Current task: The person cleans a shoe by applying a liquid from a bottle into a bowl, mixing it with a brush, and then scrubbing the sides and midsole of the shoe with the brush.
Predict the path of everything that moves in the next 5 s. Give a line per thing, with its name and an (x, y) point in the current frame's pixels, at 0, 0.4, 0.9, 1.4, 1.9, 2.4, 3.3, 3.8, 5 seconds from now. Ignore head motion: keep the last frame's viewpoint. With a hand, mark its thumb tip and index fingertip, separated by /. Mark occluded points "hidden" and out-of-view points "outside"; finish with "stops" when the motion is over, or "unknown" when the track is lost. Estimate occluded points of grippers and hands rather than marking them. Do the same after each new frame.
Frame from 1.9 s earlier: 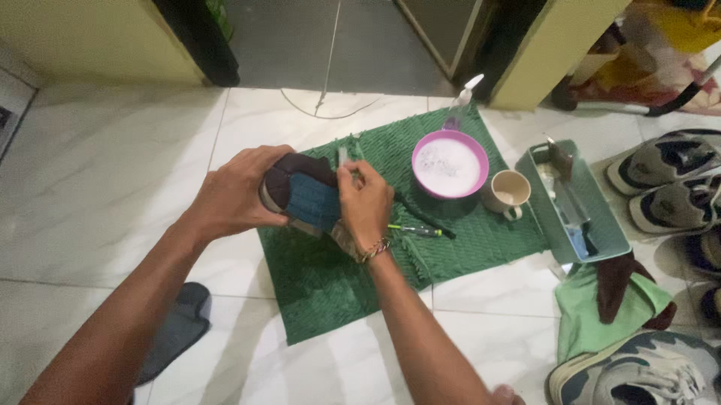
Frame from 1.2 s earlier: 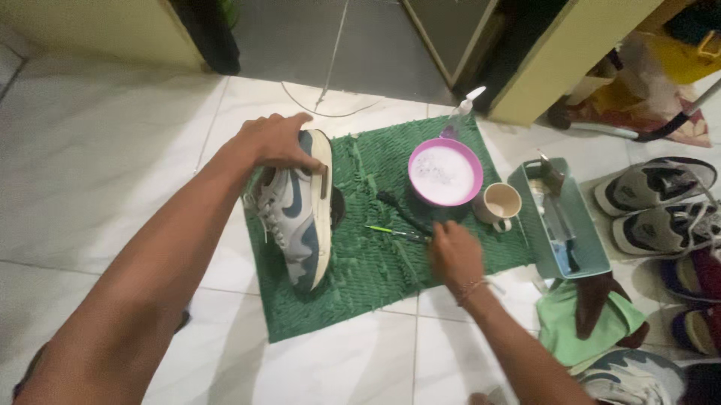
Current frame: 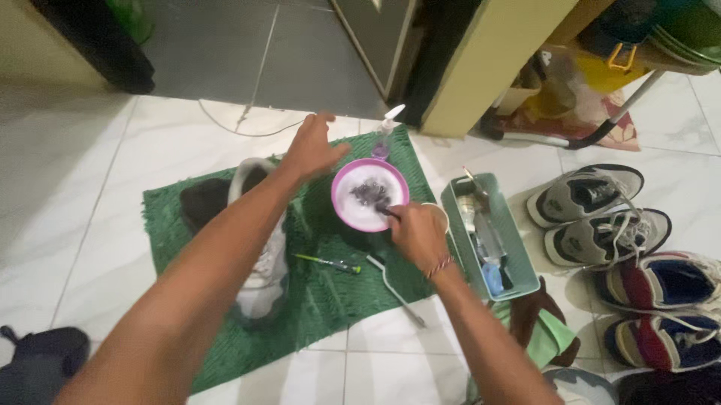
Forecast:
gray and teal sneaker: (264, 256) (264, 256) (264, 256) (264, 256) (264, 256) (264, 256) (264, 256) (264, 256) (194, 229)
black scrubbing brush: (384, 209) (412, 206) (407, 208) (422, 189) (412, 204) (434, 178) (402, 223) (370, 231) (267, 243)
clear pump bottle with purple liquid: (385, 135) (388, 139) (375, 112) (374, 147) (374, 154) (351, 136) (347, 141) (335, 156) (335, 156)
left hand: (347, 147)/(331, 117) (395, 148)/(374, 109) (383, 100)/(386, 94) (384, 124)/(371, 167) (382, 131)/(366, 169) (369, 127)/(351, 129) (358, 148)/(347, 131) (271, 300)/(246, 289) (157, 286)/(142, 263)
right hand: (396, 213)/(394, 206) (415, 234)/(418, 222) (419, 236)/(420, 223) (431, 200)/(412, 201) (425, 212)/(404, 213) (447, 199)/(433, 194) (409, 252)/(412, 236) (382, 251)/(383, 234) (291, 235)/(303, 250)

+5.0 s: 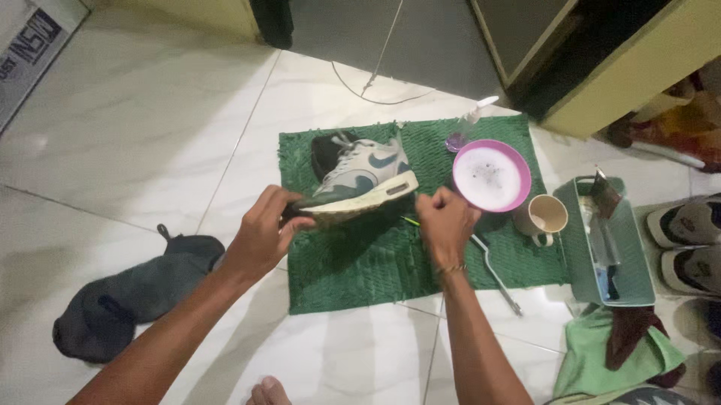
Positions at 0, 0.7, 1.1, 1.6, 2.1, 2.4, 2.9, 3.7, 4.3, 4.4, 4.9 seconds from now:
gray and teal sneaker: (358, 180) (370, 199) (376, 182) (380, 182) (382, 186) (383, 183) (382, 183) (384, 180) (382, 184) (381, 180) (382, 177)
black scrubbing brush: (408, 204) (399, 225) (376, 226) (405, 213) (410, 223) (410, 222) (402, 224) (391, 221) (408, 218) (390, 220) (393, 217)
left hand: (313, 226)/(303, 205) (334, 251)/(327, 230) (347, 236)/(343, 216) (358, 238)/(349, 220) (365, 246)/(357, 229) (366, 248)/(357, 231) (364, 247)/(354, 231) (365, 243)/(357, 226) (364, 244)/(355, 227) (365, 244)/(358, 227) (365, 235)/(355, 220)
right hand: (419, 202)/(426, 219) (408, 202)/(420, 217) (409, 208)/(415, 220) (424, 195)/(434, 209) (423, 198)/(433, 212) (419, 202)/(427, 213) (415, 206)/(425, 217) (410, 199)/(419, 209) (413, 195)/(420, 203) (410, 197)/(418, 206) (414, 188)/(419, 196)

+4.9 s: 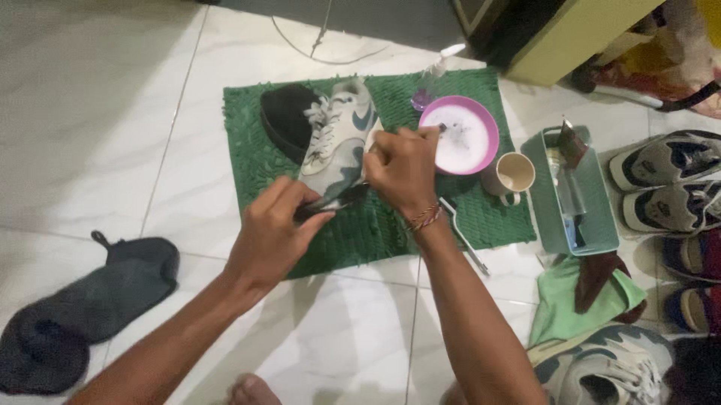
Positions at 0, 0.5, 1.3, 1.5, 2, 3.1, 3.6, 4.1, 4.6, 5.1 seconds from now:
black scrubbing brush: (358, 191) (363, 182) (360, 180) (366, 179) (367, 182) (341, 193) (339, 200) (339, 200) (348, 202) (348, 199)
left hand: (326, 218)/(312, 202) (325, 216)/(309, 201) (319, 217)/(303, 202) (320, 220)/(306, 203) (322, 221)/(308, 205) (318, 219)/(309, 203) (300, 223)/(290, 207) (305, 221)/(290, 206) (313, 228)/(300, 213) (317, 226)/(302, 215)
right hand: (379, 155)/(386, 164) (381, 149)/(390, 160) (367, 149)/(373, 156) (374, 146)/(379, 155) (378, 151)/(381, 160) (370, 159)/(374, 166) (374, 168)/(380, 180) (378, 170)/(381, 187) (386, 174)/(389, 189) (384, 173)/(387, 190)

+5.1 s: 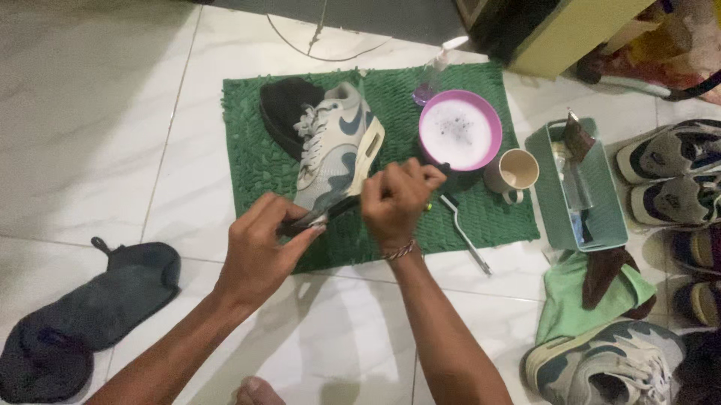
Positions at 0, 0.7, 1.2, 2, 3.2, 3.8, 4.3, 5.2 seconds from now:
gray and teal sneaker: (336, 155) (339, 153) (339, 155) (318, 164) (310, 158) (313, 171) (315, 173) (345, 210)
black scrubbing brush: (350, 202) (342, 203) (343, 207) (331, 202) (318, 197) (337, 202) (326, 216) (471, 170)
left hand: (318, 232)/(303, 220) (318, 224)/(302, 210) (316, 225)/(305, 211) (275, 242)/(265, 224) (256, 236)/(248, 218) (257, 246)/(247, 225) (250, 241)/(243, 223) (335, 270)/(305, 229)
right hand: (387, 175)/(391, 193) (383, 172)/(388, 193) (387, 175)/(387, 192) (366, 175)/(371, 189) (345, 173)/(353, 184) (368, 178)/(369, 196) (359, 189)/(365, 207) (465, 191)/(473, 180)

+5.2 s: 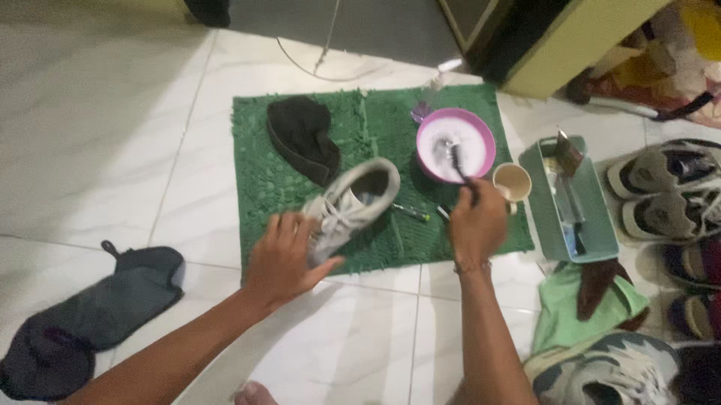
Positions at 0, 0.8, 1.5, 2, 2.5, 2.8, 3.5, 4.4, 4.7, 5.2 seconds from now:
gray and teal sneaker: (347, 208) (326, 186) (312, 186) (311, 185) (306, 186) (305, 192) (318, 163) (314, 151) (316, 163) (312, 176)
black scrubbing brush: (463, 172) (371, 177) (372, 164) (362, 168) (358, 174) (361, 174) (339, 186) (336, 206) (351, 185) (361, 166)
left hand: (338, 265)/(310, 226) (331, 183)/(314, 163) (318, 177)/(301, 165) (319, 185)/(302, 167) (310, 185)/(298, 171) (311, 189)/(303, 162) (313, 178)/(309, 140) (310, 163)/(299, 151) (319, 168)/(305, 145) (316, 175)/(304, 156)
right hand: (458, 191)/(465, 182) (382, 164)/(391, 175) (376, 153)/(383, 170) (365, 147)/(375, 158) (370, 147)/(382, 160) (384, 129)/(392, 141) (365, 153)/(374, 167) (378, 173)/(381, 190) (385, 152)/(388, 169) (382, 147)/(389, 166)

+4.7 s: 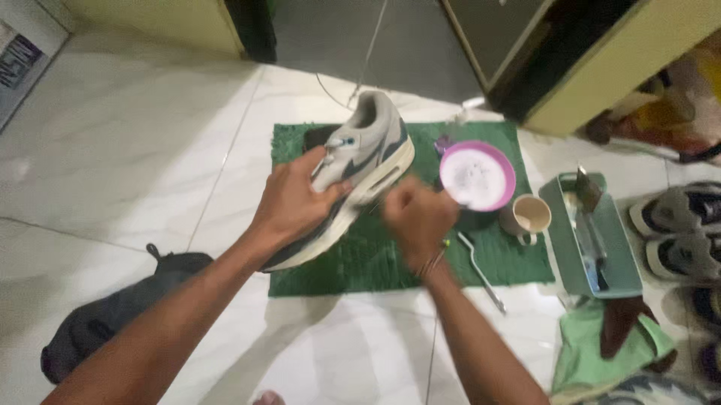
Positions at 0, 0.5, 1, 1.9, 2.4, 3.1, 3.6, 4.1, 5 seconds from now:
gray and teal sneaker: (347, 180) (342, 192) (339, 202) (333, 220) (336, 216) (338, 209) (334, 202) (351, 196) (339, 212)
black scrubbing brush: (375, 204) (386, 186) (410, 171) (383, 197) (396, 185) (385, 194) (460, 204) (385, 205) (412, 179)
left hand: (350, 184)/(338, 164) (347, 190)/(336, 174) (346, 191)/(341, 175) (349, 214)/(339, 195) (347, 211)/(338, 197) (347, 204)/(334, 173) (339, 196)/(324, 178) (358, 190)/(352, 173) (344, 200)/(337, 187)
right hand: (408, 175)/(410, 191) (406, 171)/(411, 187) (425, 159)/(428, 176) (406, 162)/(412, 174) (420, 159)/(427, 172) (403, 158)/(412, 165) (414, 175)/(418, 192) (415, 185)/(419, 201) (418, 169)/(424, 182)

